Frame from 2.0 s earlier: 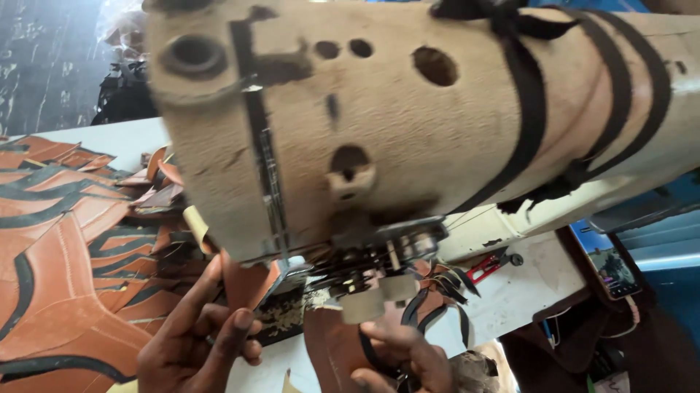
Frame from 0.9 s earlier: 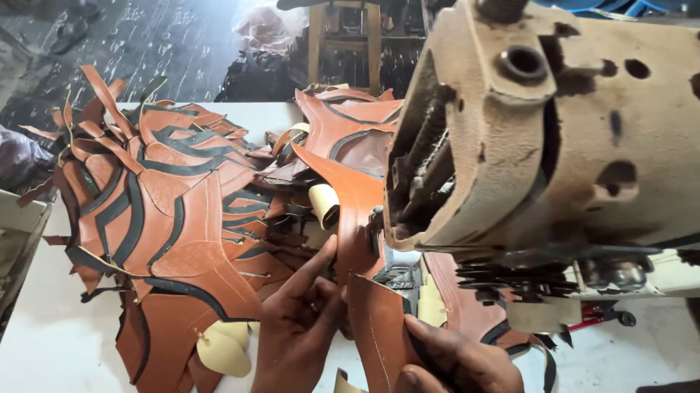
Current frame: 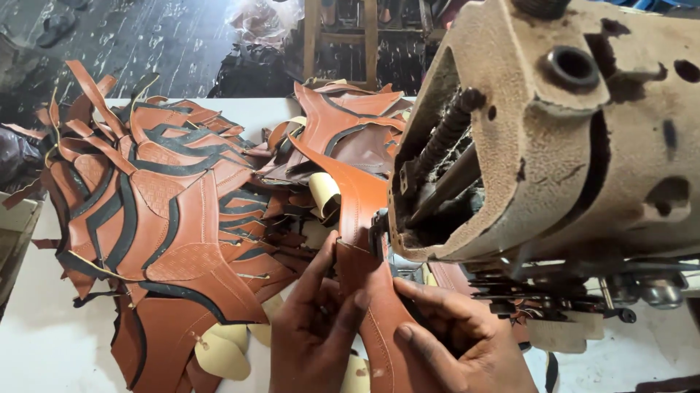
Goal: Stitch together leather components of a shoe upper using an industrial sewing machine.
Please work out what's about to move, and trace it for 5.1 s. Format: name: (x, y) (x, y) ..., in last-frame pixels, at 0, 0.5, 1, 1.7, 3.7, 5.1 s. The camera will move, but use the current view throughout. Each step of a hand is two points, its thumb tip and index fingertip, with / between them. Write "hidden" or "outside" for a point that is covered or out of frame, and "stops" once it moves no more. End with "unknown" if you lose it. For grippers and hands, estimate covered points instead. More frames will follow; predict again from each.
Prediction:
brown leather shoe panel with black trim: (360, 198) (353, 178) (353, 178) (353, 178) (353, 178) hidden
brown leather shoe panel with black trim: (388, 330) (376, 319) (363, 293) (349, 259) (348, 219) (345, 184)
brown leather shoe panel with black trim: (454, 282) (454, 282) (454, 282) (454, 282) hidden (363, 305)
left hand: (351, 292)/(334, 242) (356, 279)/(334, 225) (360, 318)/(347, 237) (351, 251)/(366, 214) (380, 355)/(347, 300) (342, 299)/(311, 229)
right hand: (406, 331)/(400, 285) (423, 354)/(417, 331) (418, 348)/(413, 322) (415, 317)/(405, 292) (411, 303)/(407, 285) (388, 325)/(390, 279)

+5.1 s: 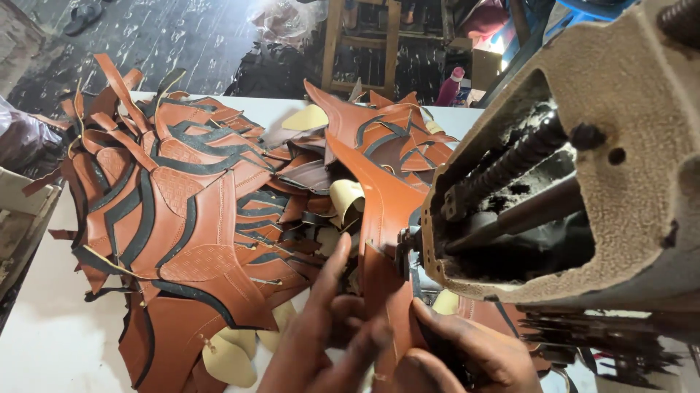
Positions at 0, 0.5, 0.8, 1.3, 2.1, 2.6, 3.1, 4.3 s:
brown leather shoe panel with black trim: (394, 333) (397, 334) (399, 330) (387, 302) (373, 235) (360, 248) (377, 286) (387, 211)
brown leather shoe panel with black trim: (487, 314) (487, 314) (487, 314) (487, 314) (487, 314) (487, 314) (487, 314) (462, 350)
left hand: (374, 327)/(339, 245) (386, 333)/(358, 258) (386, 324)/(373, 249) (382, 319)/(391, 242) (378, 233)/(391, 202) (370, 266)/(368, 235) (404, 313)/(379, 279) (376, 296)/(367, 245)
right hand: (417, 354)/(421, 303) (429, 358)/(429, 320) (444, 373)/(439, 338) (433, 348)/(425, 324) (435, 320)/(422, 277) (446, 326)/(427, 283) (441, 355)/(443, 317) (455, 308)/(491, 289)

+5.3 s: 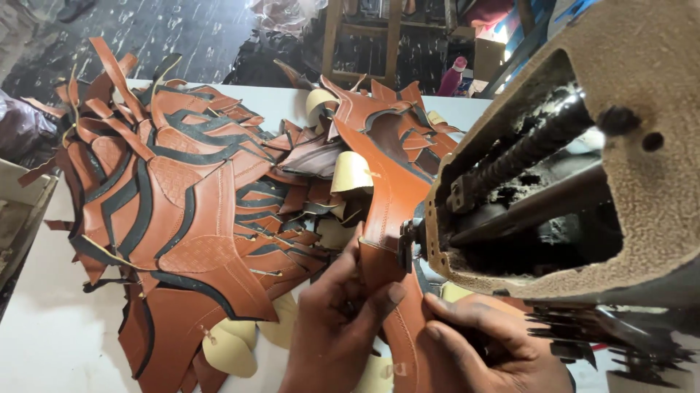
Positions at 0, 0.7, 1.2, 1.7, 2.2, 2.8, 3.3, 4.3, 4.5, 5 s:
brown leather shoe panel with black trim: (394, 191) (394, 150) (394, 150) (394, 150) (394, 150) (394, 150) (394, 150) hidden hidden hidden
brown leather shoe panel with black trim: (413, 333) (386, 309) (369, 250) (362, 236) (372, 271) (377, 244) (392, 212) (397, 196) (343, 170) (343, 170)
brown leather shoe panel with black trim: hidden (508, 310) (508, 310) (508, 310) (508, 310) (508, 310) (495, 353) (407, 331) (398, 332) (383, 312)
left hand: (394, 289)/(372, 229) (379, 323)/(387, 237) (371, 252)/(389, 205) (370, 248)/(368, 203) (393, 301)/(369, 266) (418, 342)/(378, 293) (394, 326)/(363, 266) (388, 289)/(362, 231) (383, 284)/(368, 221) (376, 321)/(390, 246)
right hand: (436, 329)/(436, 299) (433, 348)/(434, 312) (421, 321)/(419, 283) (463, 292)/(425, 256) (432, 338)/(429, 303) (430, 335)/(431, 304) (486, 293)/(489, 287) (424, 353)/(424, 300) (437, 360)/(435, 326) (438, 359)/(433, 327)

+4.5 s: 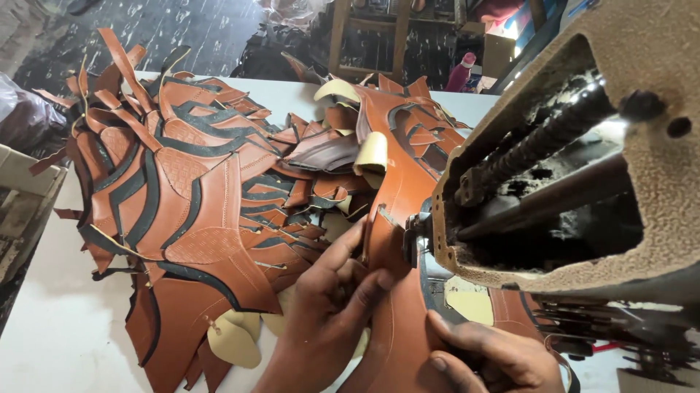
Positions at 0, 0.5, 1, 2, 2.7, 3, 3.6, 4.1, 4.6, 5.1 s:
brown leather shoe panel with black trim: (400, 327) (386, 308) (371, 263) (365, 268) (374, 263) (379, 240) (382, 203) (385, 201) (389, 195) (367, 167)
brown leather shoe panel with black trim: (512, 311) (512, 311) (512, 311) (512, 311) (512, 311) (512, 311) (490, 338) (428, 348) (408, 333) (396, 305)
left hand: (385, 280)/(370, 217) (378, 316)/(392, 242) (378, 261)/(392, 208) (381, 297)/(377, 276) (395, 293)/(381, 272) (424, 336)/(373, 270) (374, 295)/(362, 240) (370, 272)/(369, 225) (391, 279)/(369, 227) (423, 350)/(389, 341)
right hand: (439, 358)/(438, 323) (440, 357)/(436, 325) (429, 325)/(422, 289) (468, 306)/(439, 255) (440, 352)/(441, 316) (440, 323)/(445, 296) (478, 294)/(516, 265) (438, 363)/(459, 287) (426, 321)/(427, 287) (445, 356)/(437, 327)

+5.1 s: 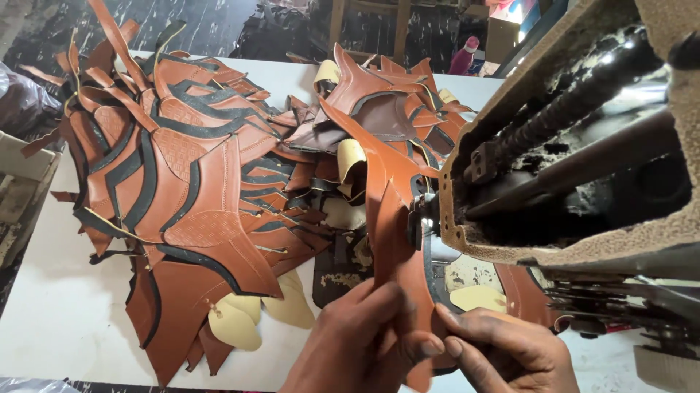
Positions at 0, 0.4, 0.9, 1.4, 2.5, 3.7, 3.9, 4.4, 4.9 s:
brown leather shoe panel with black trim: (402, 289) (398, 285) (378, 241) (368, 199) (377, 228) (389, 178) (385, 184) (388, 181) (397, 169)
brown leather shoe panel with black trim: (523, 295) (523, 295) (523, 295) (523, 295) (523, 295) (506, 325) (499, 313) (411, 318) (394, 317)
left hand: (431, 335)/(396, 326) (371, 299)/(369, 274) (366, 223)/(381, 182) (369, 186)/(378, 161) (392, 270)/(373, 243) (380, 245)/(372, 196) (379, 241)/(372, 193) (387, 277)/(364, 218) (392, 293)/(358, 215)
right hand: (451, 342)/(443, 312) (449, 333)/(439, 305) (424, 306)/(419, 268) (449, 290)/(425, 243) (447, 324)/(447, 287) (496, 280)/(527, 266) (492, 307)/(524, 274) (432, 316)/(432, 280) (423, 328)/(424, 283)

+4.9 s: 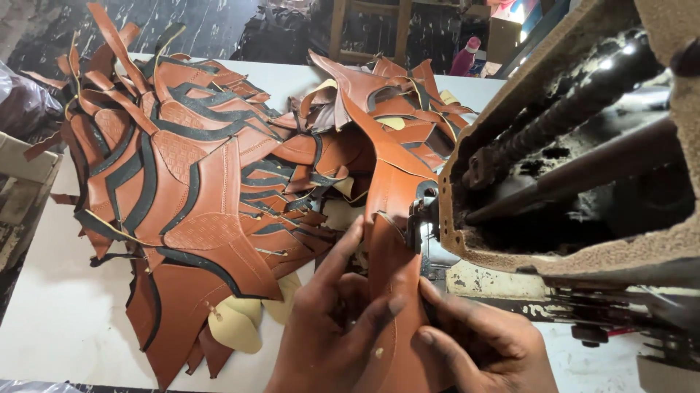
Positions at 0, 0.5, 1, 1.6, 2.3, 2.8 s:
brown leather shoe panel with black trim: (396, 327) (402, 321) (393, 294) (376, 241) (363, 216) (366, 243)
left hand: (394, 300)/(359, 220) (403, 274)/(364, 198) (396, 303)/(407, 234) (386, 243)/(406, 198) (384, 232)/(354, 221) (392, 274)/(376, 250)
right hand: (425, 335)/(426, 289) (459, 351)/(455, 335) (444, 341)/(440, 306) (431, 314)/(429, 271) (476, 274)/(437, 235) (424, 341)/(428, 287)

